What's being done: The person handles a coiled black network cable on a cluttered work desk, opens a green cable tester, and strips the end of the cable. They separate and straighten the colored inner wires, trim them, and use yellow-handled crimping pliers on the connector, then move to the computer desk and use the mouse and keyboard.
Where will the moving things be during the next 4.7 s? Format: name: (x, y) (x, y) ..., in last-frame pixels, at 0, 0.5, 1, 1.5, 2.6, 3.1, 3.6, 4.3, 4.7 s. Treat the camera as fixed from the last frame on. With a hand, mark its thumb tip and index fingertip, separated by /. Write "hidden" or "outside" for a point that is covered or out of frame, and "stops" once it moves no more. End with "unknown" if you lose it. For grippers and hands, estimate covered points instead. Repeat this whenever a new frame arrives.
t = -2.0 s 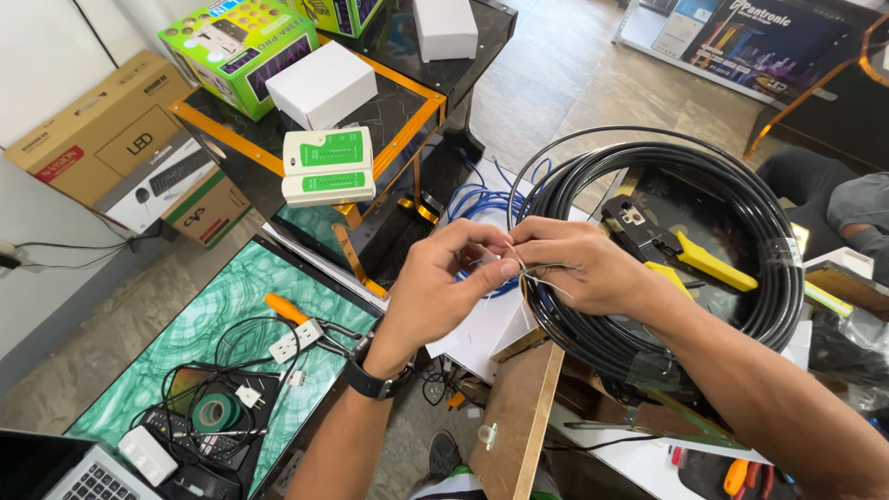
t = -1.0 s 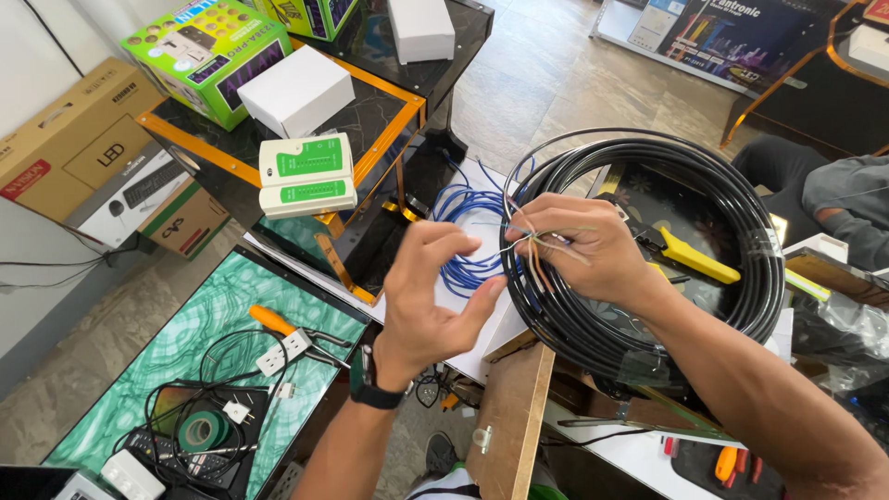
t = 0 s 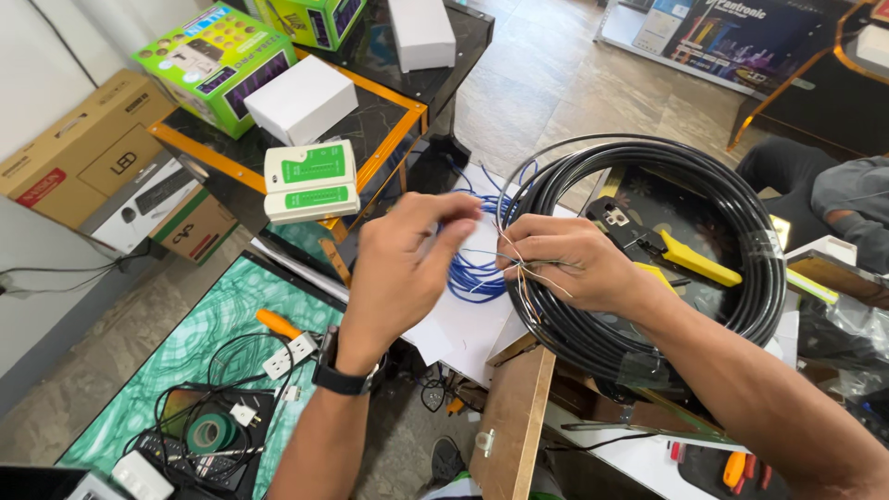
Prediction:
coiled black network cable: (590, 344) (593, 349) (591, 350) (591, 348) (589, 346) (588, 347) (588, 352) (592, 357) (594, 363)
left hand: (466, 224)/(470, 206) (515, 279)/(497, 275) (488, 245)/(474, 245) (486, 252)/(478, 246) (494, 249)/(501, 227) (493, 266)/(497, 243) (481, 267)/(496, 235) (498, 302)/(493, 285) (485, 249)/(481, 274)
right hand: (513, 272)/(502, 262) (518, 288)/(511, 278) (507, 283)/(510, 275) (508, 282)/(503, 274) (517, 277)/(493, 268) (510, 280)/(496, 267) (518, 280)/(499, 274) (519, 289)/(503, 282) (514, 290)/(506, 275)

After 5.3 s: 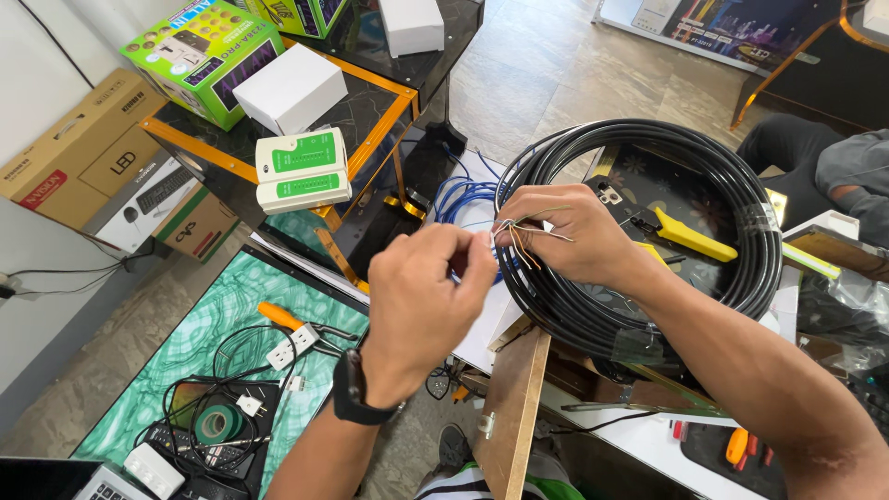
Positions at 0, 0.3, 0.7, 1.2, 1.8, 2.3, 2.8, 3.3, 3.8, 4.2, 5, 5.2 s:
coiled black network cable: (586, 325) (586, 326) (587, 327) (580, 331) (586, 327) (585, 331) (586, 325) (588, 330) (581, 326) (578, 331) (604, 336) (613, 342)
left hand: (486, 240)/(474, 255) (524, 246)/(504, 257) (465, 222)/(454, 235) (464, 243)/(499, 201) (506, 279)/(527, 263) (472, 236)/(472, 226) (481, 247)/(479, 242) (506, 242)/(492, 245) (473, 257)/(468, 241) (516, 270)/(493, 253) (632, 258)/(638, 235) (670, 244)/(669, 222)
right hand: (507, 235)/(501, 232) (506, 264)/(504, 256) (501, 266)/(497, 256) (507, 270)/(486, 262) (516, 274)/(490, 260) (507, 270)/(492, 263) (505, 287)/(492, 285) (506, 300)/(505, 289) (514, 262)/(491, 251) (507, 246)/(524, 237) (658, 247)/(651, 244) (697, 218)/(686, 209)

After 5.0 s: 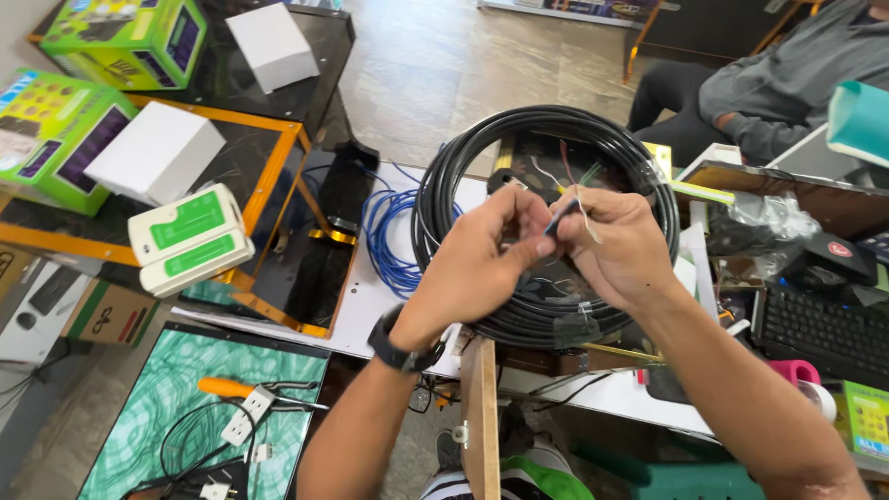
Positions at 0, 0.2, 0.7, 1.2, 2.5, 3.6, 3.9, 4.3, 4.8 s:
coiled black network cable: (542, 322) (552, 325) (564, 318) (544, 326) (625, 354) (641, 337) (636, 335) (626, 336) (636, 330)
left hand: (547, 242)/(546, 219) (578, 219)/(572, 198) (530, 143)/(523, 129) (489, 182)/(501, 134) (624, 158)/(638, 154) (796, 146)/(797, 157) (778, 172)/(787, 178) (764, 195)/(763, 201) (778, 146)/(775, 160)
right hand: (568, 225)/(561, 223) (594, 189)/(584, 183) (642, 191)/(634, 201) (642, 221)/(642, 232) (688, 148)/(672, 139) (749, 195)/(751, 191) (750, 210)/(745, 195) (737, 225)/(735, 208) (784, 236)/(767, 210)

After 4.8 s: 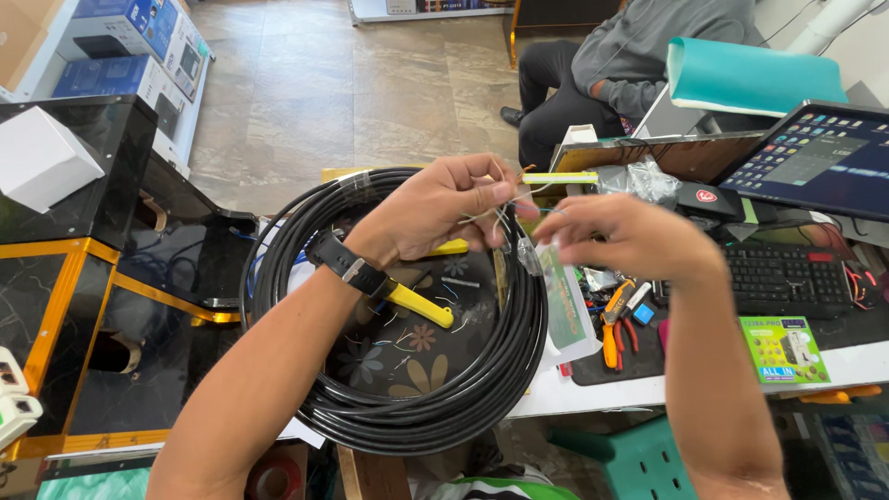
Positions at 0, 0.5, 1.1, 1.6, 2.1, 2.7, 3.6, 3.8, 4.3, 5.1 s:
left hand: (502, 184)/(515, 192) (521, 201)/(516, 210) (506, 203)/(498, 210) (497, 182)/(504, 198) (492, 184)/(497, 197) (524, 158)/(529, 162) (513, 171)/(519, 178) (518, 175)/(523, 184) (520, 172)/(524, 182) (527, 170)/(533, 179)
right hand: (560, 260)/(539, 235) (542, 185)/(544, 177) (530, 182)/(529, 168) (501, 223)/(468, 211) (493, 219)/(464, 213) (543, 153)/(545, 161) (555, 167)/(550, 177) (558, 175)/(555, 178) (557, 177)/(554, 175) (559, 166)/(562, 171)

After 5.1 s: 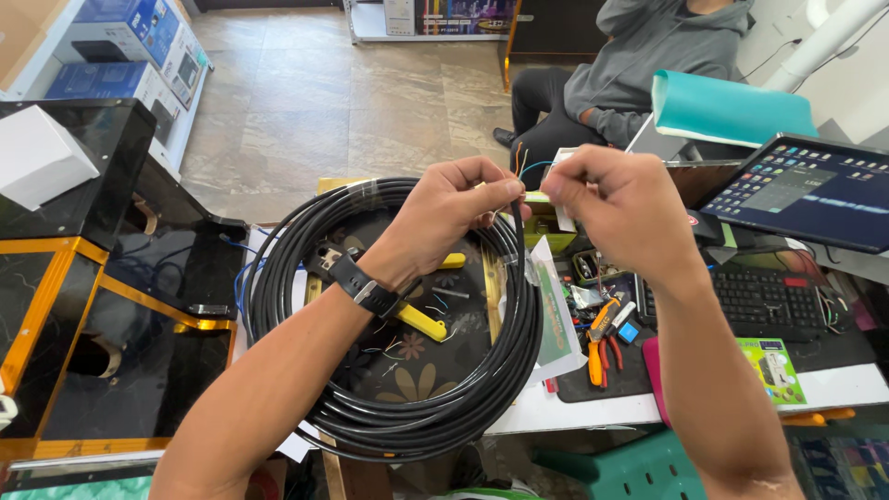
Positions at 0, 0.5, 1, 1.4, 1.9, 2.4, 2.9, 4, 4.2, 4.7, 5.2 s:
left hand: (515, 186)/(520, 195) (518, 194)/(518, 203) (520, 221)/(523, 226) (534, 214)/(535, 226) (531, 196)/(540, 203) (537, 190)/(545, 194) (538, 191)/(540, 206) (532, 193)/(538, 204) (519, 183)/(527, 195) (529, 191)/(539, 204) (527, 194)/(524, 202)
right hand: (546, 184)/(549, 188) (537, 167)/(541, 174) (537, 191)/(537, 184) (535, 245)/(510, 237) (554, 211)/(560, 210) (568, 177)/(568, 184) (559, 173)/(565, 171) (563, 179)/(568, 170) (544, 221)/(524, 216) (558, 199)/(558, 195) (559, 193)/(554, 174)

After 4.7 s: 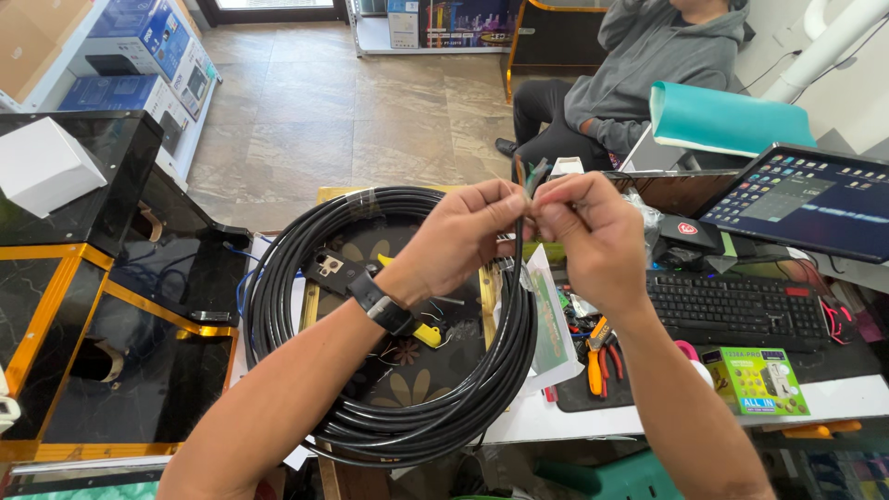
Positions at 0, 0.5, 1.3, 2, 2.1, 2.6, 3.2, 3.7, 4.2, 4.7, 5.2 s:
coiled black network cable: (394, 435) (394, 433) (392, 434) (395, 431) (393, 429) (399, 430) (399, 458) outside outside hidden hidden
left hand: (516, 198)/(527, 210) (516, 201)/(513, 208) (532, 214)/(514, 216) (529, 215)/(514, 219) (531, 215)/(518, 220) (558, 225)/(544, 227) (557, 246)/(562, 255) (538, 323)/(538, 293) outside (871, 418)/(860, 399) (816, 413)/(843, 368)
right hand: (545, 206)/(545, 202) (546, 200)/(542, 181) (544, 184)/(535, 201) (536, 185)/(534, 195) (541, 182)/(537, 191) (558, 214)/(561, 225) (609, 265)/(589, 248) (571, 417)/(567, 371) (795, 440)/(783, 424) outside (883, 334)/outside

